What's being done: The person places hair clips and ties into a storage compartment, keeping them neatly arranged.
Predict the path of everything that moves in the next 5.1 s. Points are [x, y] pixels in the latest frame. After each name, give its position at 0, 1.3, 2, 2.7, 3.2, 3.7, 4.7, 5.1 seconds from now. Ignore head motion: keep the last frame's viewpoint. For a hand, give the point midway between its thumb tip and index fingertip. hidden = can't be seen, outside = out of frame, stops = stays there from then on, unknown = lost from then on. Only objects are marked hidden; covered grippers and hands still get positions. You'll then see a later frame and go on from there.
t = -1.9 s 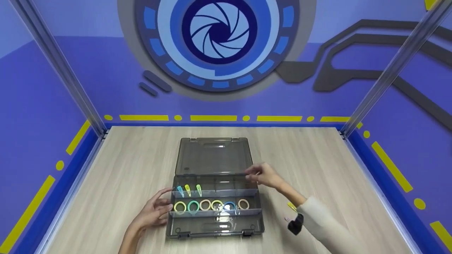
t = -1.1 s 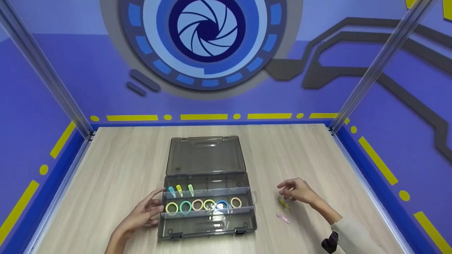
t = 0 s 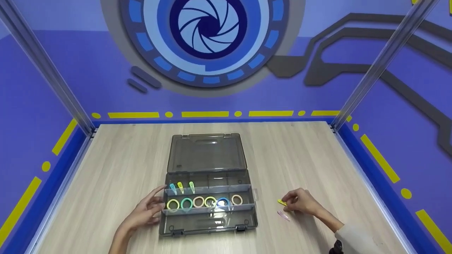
yellow hair clip: [282, 203] [284, 195] [275, 192] [260, 185] [244, 174] [225, 173] [203, 182] [202, 184]
right hand: [286, 207] [287, 198] [279, 195] [263, 187] [248, 176] [229, 175] [208, 184] [209, 185]

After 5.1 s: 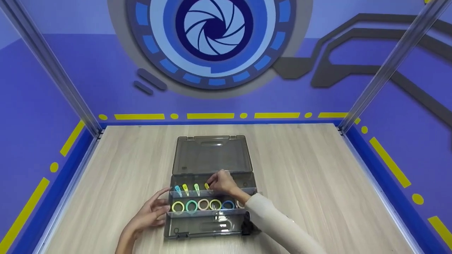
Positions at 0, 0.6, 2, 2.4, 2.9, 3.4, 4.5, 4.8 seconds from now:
right hand: [214, 188] [214, 187] [251, 192] [274, 197] [288, 203] [290, 215] stops

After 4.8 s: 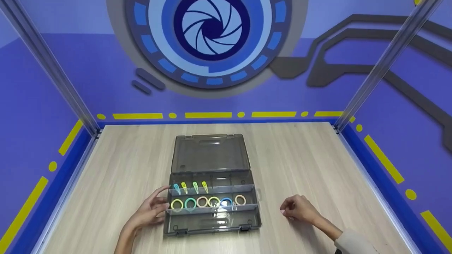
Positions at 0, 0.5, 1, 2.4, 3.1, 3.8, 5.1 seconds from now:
pink hair clip: [284, 212] [285, 202] hidden [282, 193] [272, 176] [265, 172] [232, 172]
right hand: [284, 213] [286, 203] [288, 201] [286, 192] [275, 178] [268, 174] [235, 174]

